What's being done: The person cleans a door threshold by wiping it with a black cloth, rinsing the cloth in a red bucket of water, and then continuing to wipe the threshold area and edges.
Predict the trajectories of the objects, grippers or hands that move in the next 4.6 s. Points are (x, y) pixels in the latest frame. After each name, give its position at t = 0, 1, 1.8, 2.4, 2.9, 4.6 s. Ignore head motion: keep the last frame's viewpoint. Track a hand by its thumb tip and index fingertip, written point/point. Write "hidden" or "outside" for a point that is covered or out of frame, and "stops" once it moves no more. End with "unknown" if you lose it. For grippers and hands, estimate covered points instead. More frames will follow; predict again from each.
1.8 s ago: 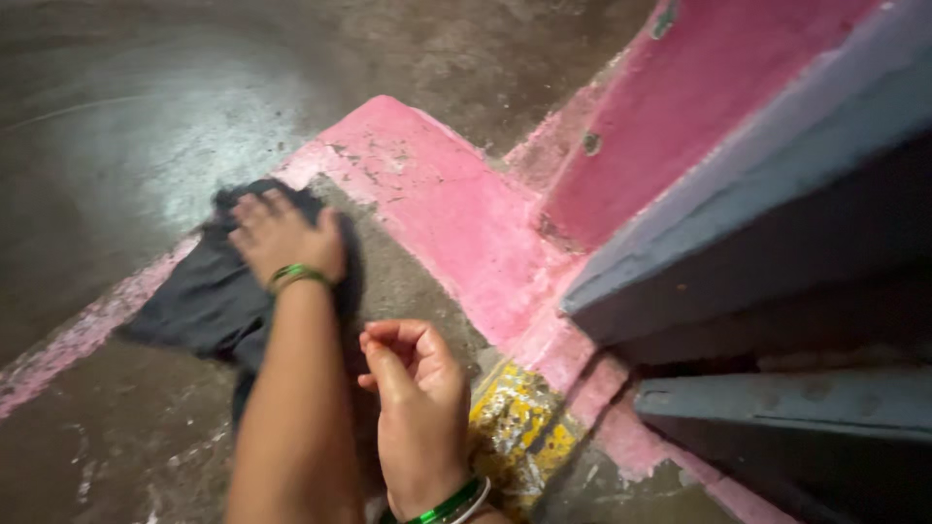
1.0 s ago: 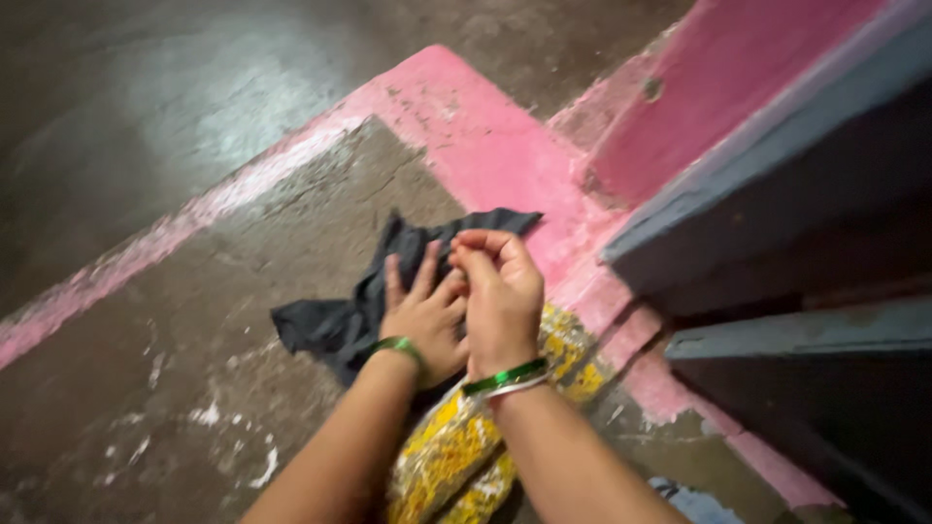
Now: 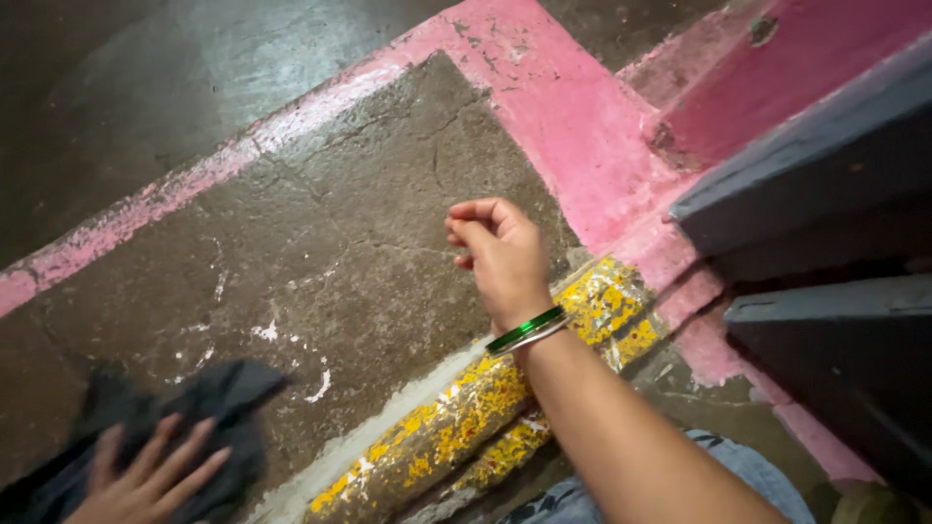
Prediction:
black cloth: (160, 434) (492, 166) (206, 283) (178, 418) (395, 236) (112, 227)
left hand: (195, 497)/(214, 455) (569, 184)/(594, 145) (157, 234)/(124, 190) (163, 405)/(76, 432) (482, 227)/(445, 179) (136, 208)/(58, 222)
right hand: (458, 221)/(456, 214) (525, 179)/(522, 176) (468, 217)/(466, 212) (469, 202)/(472, 196) (500, 179)/(502, 172) (479, 199)/(479, 194)

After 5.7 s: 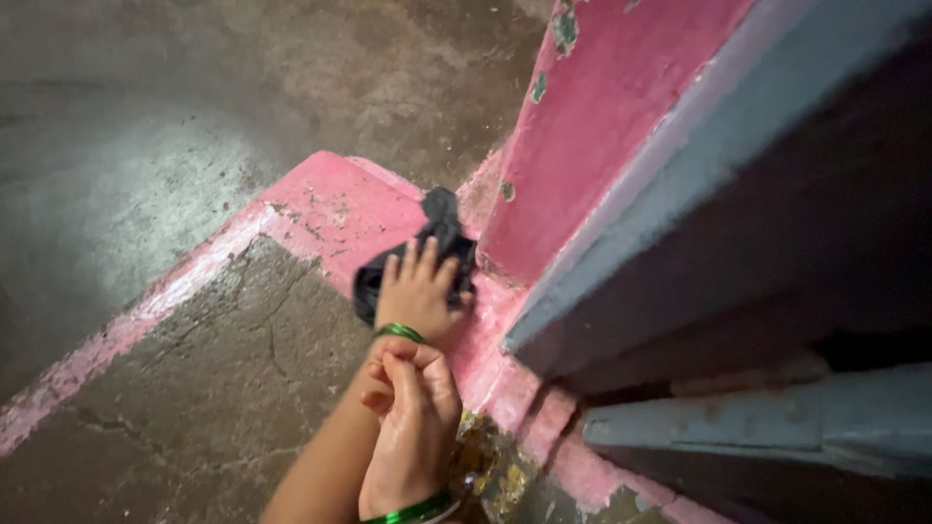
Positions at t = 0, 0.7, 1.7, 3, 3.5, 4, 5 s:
black cloth: (419, 259) (433, 356) (318, 463) outside outside outside (352, 518)
left hand: (468, 296)/(451, 256) (431, 429)/(441, 405) (392, 469)/(401, 425) outside outside outside (403, 438)/(400, 466)
right hand: (397, 354)/(392, 348) (383, 364)/(381, 357) (346, 387)/(346, 379) (348, 442)/(340, 431) (337, 433)/(330, 420) (304, 416)/(298, 405) (324, 371)/(322, 357)

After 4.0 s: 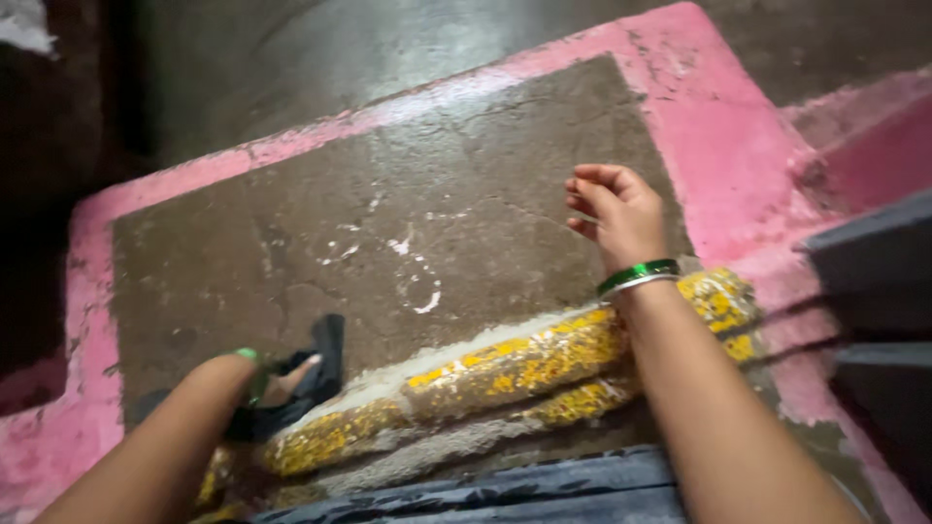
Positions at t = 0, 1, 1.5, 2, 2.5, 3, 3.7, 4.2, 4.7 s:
black cloth: (277, 386) (549, 288) (488, 270) (313, 342) (395, 306) (532, 265) (222, 323) (274, 244) (532, 186)
left hand: (304, 370)/(283, 365) (613, 264)/(585, 289) (454, 226)/(480, 240) (254, 323)/(250, 270) (394, 349)/(432, 330) (526, 312)/(572, 304) (250, 353)/(235, 308) (294, 197)/(266, 195) (553, 223)/(555, 194)
right hand: (584, 182)/(582, 173) (640, 146)/(642, 136) (677, 147)/(688, 137) (656, 158)/(663, 147) (630, 172)/(633, 161) (647, 171)/(649, 160) (618, 176)/(620, 169) (566, 293)/(566, 282) (576, 306)/(580, 297)

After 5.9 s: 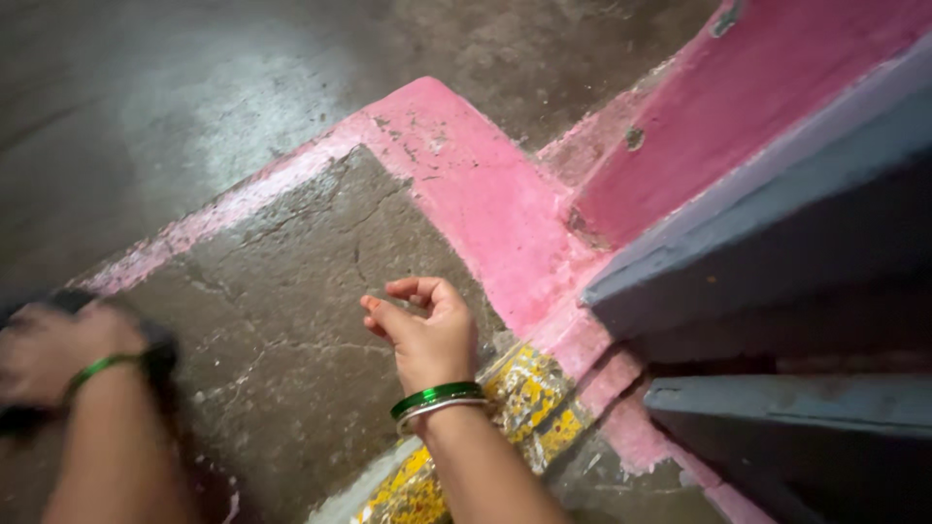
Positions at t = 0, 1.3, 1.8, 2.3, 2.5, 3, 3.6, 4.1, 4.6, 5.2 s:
black cloth: (80, 342) (130, 462) (87, 434) (483, 242) (456, 212) (74, 309) outside outside outside hidden
left hand: (108, 307)/(41, 308) (154, 514)/(157, 446) (150, 428)/(92, 398) (493, 294)/(517, 266) (484, 247)/(490, 214) (108, 307)/(77, 280) outside outside outside unknown
right hand: (369, 300)/(391, 288) (454, 264)/(471, 259) (435, 258)/(447, 252) (435, 267)/(453, 259) (443, 276)/(460, 266) (424, 288)/(440, 282) (392, 286)/(412, 278) (383, 317)/(398, 306) outside unknown

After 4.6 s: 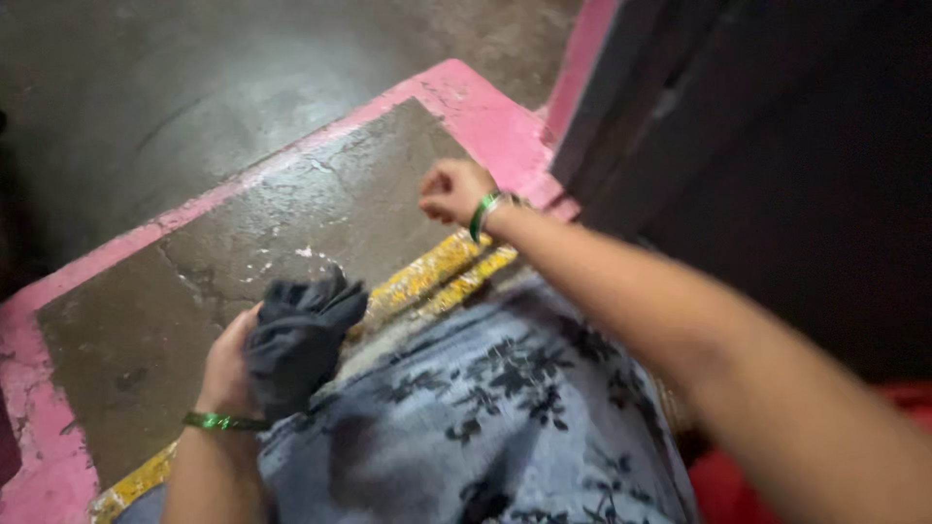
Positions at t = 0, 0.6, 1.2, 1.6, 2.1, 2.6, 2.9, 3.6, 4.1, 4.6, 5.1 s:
black cloth: (299, 338) outside outside outside outside outside outside outside (452, 275) (344, 350) (358, 355)
left hand: (266, 309)/(303, 299) outside/(912, 506) outside (701, 439)/(713, 438) outside outside outside outside (445, 310)/(415, 241) (363, 387)/(371, 331) (381, 387)/(382, 334)
right hand: (424, 203)/(426, 194) outside outside outside outside outside outside unknown

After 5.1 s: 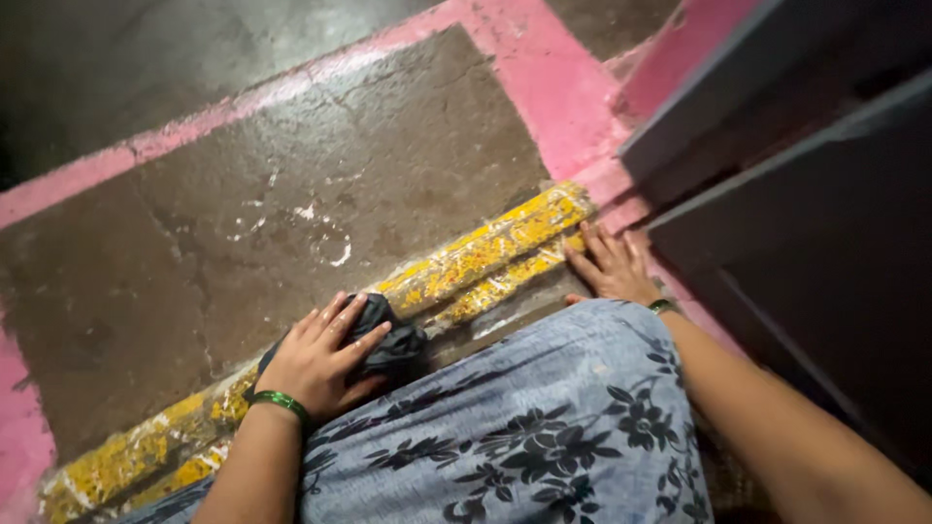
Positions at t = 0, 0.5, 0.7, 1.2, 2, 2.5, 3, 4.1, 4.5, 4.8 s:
black cloth: (357, 342) (360, 305) (364, 299) (361, 301) (357, 312) (83, 444) (191, 464) (416, 276) (371, 305) (385, 308)
left hand: (379, 381)/(386, 322) (384, 347)/(393, 290) (385, 341)/(393, 283) (387, 338)/(390, 281) (372, 333)/(375, 289) (57, 508)/(12, 496) (268, 476)/(212, 438) (467, 298)/(454, 246) (404, 313)/(392, 282) (391, 314)/(382, 283)
right hand: (569, 298)/(570, 242) (568, 279)/(574, 217) (565, 274)/(571, 214) (566, 286)/(574, 230) (539, 355)/(548, 295) (514, 353)/(528, 293) (538, 210)/(533, 204) (523, 194)/(517, 184) (520, 197)/(510, 188) (495, 201)/(488, 194)

